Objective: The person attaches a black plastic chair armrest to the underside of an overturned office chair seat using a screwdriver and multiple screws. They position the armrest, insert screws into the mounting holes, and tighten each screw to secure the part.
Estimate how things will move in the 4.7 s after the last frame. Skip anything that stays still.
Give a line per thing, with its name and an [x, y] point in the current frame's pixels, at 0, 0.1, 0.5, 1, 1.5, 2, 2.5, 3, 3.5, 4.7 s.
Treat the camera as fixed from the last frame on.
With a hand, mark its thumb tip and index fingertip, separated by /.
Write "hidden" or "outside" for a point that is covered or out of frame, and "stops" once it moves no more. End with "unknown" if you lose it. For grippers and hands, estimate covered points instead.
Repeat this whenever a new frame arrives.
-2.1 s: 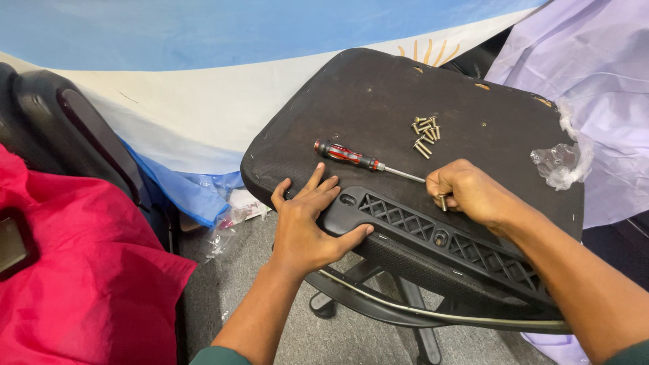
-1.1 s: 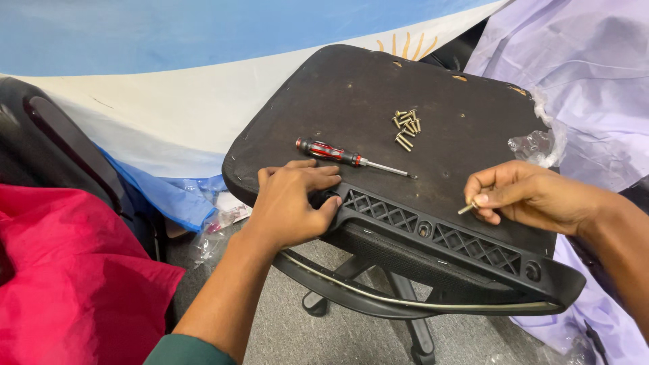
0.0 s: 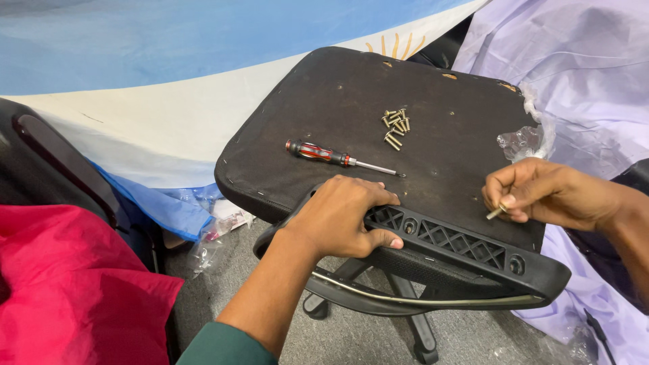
red and black screwdriver: [342, 159] [342, 159] [342, 159] [342, 159] [342, 159] [342, 159] [345, 164] [376, 169] [376, 171] [570, 169]
black plastic armrest: [410, 243] [408, 243] [410, 243] [409, 242] [418, 246] [396, 239] [396, 241] [392, 238] [391, 238] [396, 241]
brass-colored screw: [496, 212] [508, 226] [516, 262] [514, 264] [518, 267] [521, 269] hidden hidden hidden hidden
left hand: [398, 252]/[393, 203] [398, 250]/[392, 203] [397, 251]/[392, 204] [397, 251]/[392, 204] [411, 251]/[423, 207] [513, 276]/[498, 256] [515, 284]/[503, 272] [511, 281]/[496, 268] [509, 281]/[499, 259] [522, 283]/[511, 258]
right hand: [504, 200]/[501, 212] [516, 216]/[514, 226] [525, 259]/[523, 261] [512, 263]/[521, 257] [512, 269]/[529, 253] [514, 263]/[513, 250] [404, 183]/[402, 166] [444, 194]/[442, 177] [395, 184]/[386, 165] [533, 198]/[539, 168]

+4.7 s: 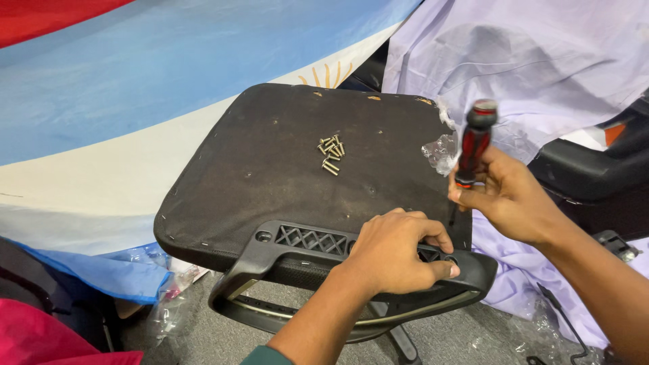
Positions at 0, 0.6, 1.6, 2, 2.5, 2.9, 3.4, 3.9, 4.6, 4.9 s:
red and black screwdriver: [469, 167] [513, 170] [510, 205] [517, 214] [507, 231] [502, 229] [498, 226] [502, 225] [497, 226] [496, 228]
left hand: [453, 274]/[442, 254] [449, 283]/[444, 252] [445, 269]/[448, 260] [446, 272]/[449, 263] [461, 275]/[448, 261] [455, 283]/[449, 272] stops
right hand: [451, 196]/[450, 169] [494, 185]/[494, 161] [497, 189]/[511, 148] [496, 198]/[508, 184] [509, 201]/[527, 198] [504, 208]/[521, 198] [501, 198]/[520, 188] [514, 197]/[534, 188] [502, 202]/[508, 183] [497, 204]/[503, 185]

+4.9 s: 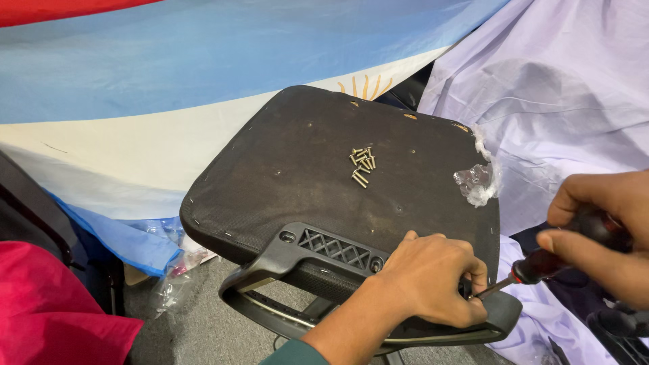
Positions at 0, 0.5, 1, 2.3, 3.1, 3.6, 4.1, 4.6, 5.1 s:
red and black screwdriver: [538, 266] [540, 261] [544, 258] [569, 260] outside [563, 348] [564, 348] [563, 355] [591, 280]
brass-colored screw: hidden hidden hidden hidden [482, 309] [480, 300] [479, 299] [481, 299] [486, 296]
left hand: [473, 310]/[467, 300] [477, 309]/[469, 297] [477, 311]/[469, 299] [481, 310]/[475, 299] [472, 298]/[476, 302] [471, 288]/[477, 287] [469, 287]/[478, 291] [470, 286]/[481, 287] [481, 298]/[481, 296]
right hand: [534, 241]/[543, 222] [554, 242]/[571, 227] [550, 238]/[567, 226] [582, 270]/[601, 240] [577, 315]/[585, 279] [578, 345]/[581, 297] [579, 364]/[577, 306] outside/[587, 352] [625, 286]/[631, 262]

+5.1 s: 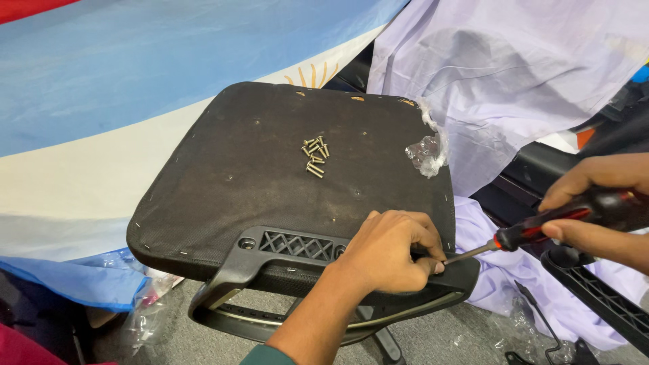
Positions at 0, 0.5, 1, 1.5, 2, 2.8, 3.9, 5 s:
red and black screwdriver: [527, 232] [497, 226] [486, 228] [482, 231] [480, 231] [482, 235] [468, 233] [470, 240]
left hand: [436, 268]/[436, 266] [433, 275]/[426, 266] [431, 307]/[425, 265] [427, 297]/[427, 249] [428, 298]/[428, 249] [429, 299]/[427, 253] [430, 296]/[428, 254] [425, 299]/[422, 254]
right hand: [554, 232]/[556, 210] [507, 228]/[508, 204] [486, 221]/[492, 201] [479, 229]/[487, 210] [486, 226]/[499, 220] [492, 218]/[520, 221] [507, 150]/[526, 200] [495, 158]/[504, 209]

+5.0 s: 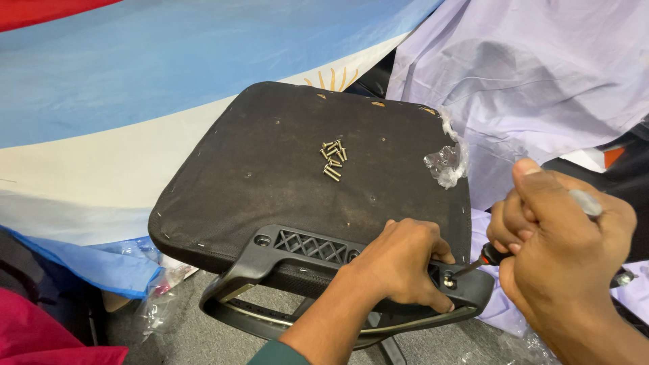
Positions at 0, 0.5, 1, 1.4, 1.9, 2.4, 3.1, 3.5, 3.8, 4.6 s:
red and black screwdriver: [495, 253] [491, 255] [492, 247] [498, 243] [490, 256] [509, 255] [508, 246] [502, 228] [509, 192] [427, 189]
black plastic armrest: [344, 268] [344, 267] [345, 265] [348, 268] [348, 267] [351, 264] [351, 267] [352, 266] [354, 268] [360, 274]
left hand: [442, 311]/[441, 264] [443, 306]/[443, 262] [441, 308]/[440, 260] [449, 304]/[447, 258] [447, 304]/[446, 260] [450, 308]/[449, 260] [454, 308]/[451, 258] [456, 304]/[452, 255] [466, 304]/[448, 262] [345, 185]/[330, 165]
right hand: [527, 172]/[534, 224] [510, 222]/[557, 247] [509, 180]/[520, 215] [535, 155]/[548, 212] [529, 216]/[550, 243] [550, 164]/[554, 213] [545, 160]/[559, 209] [527, 159]/[523, 191] [578, 88]/[542, 128] [427, 206]/[442, 196]

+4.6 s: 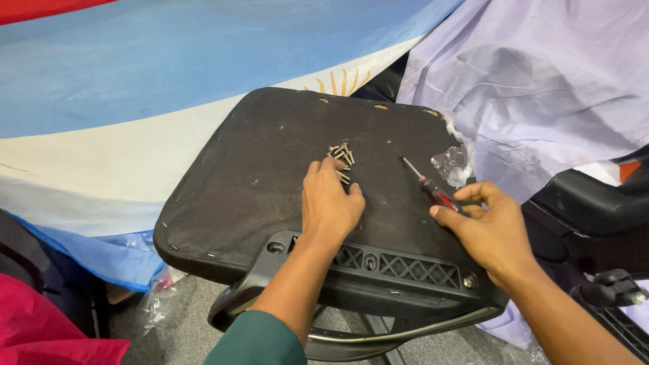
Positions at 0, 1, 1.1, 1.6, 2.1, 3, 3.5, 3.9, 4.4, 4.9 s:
red and black screwdriver: [436, 194] [421, 197] [421, 200] [417, 196] [415, 198] [429, 185] [435, 203] [450, 197] [463, 197] [464, 205]
brass-colored screw: [344, 179] [344, 169] [346, 170] [355, 186] [370, 257] stops
left hand: [353, 187]/[339, 167] [350, 172]/[334, 171] [348, 174]/[337, 170] [363, 194]/[363, 184] [369, 267]/[372, 256] [364, 258]/[366, 254] stops
right hand: [436, 210]/[452, 200] [414, 225]/[427, 202] [415, 225]/[427, 201] [416, 224]/[427, 200] [412, 226]/[424, 202] [452, 192]/[456, 179] [463, 208]/[462, 193] [481, 199]/[476, 185] [491, 196]/[483, 181] [492, 205]/[483, 188]

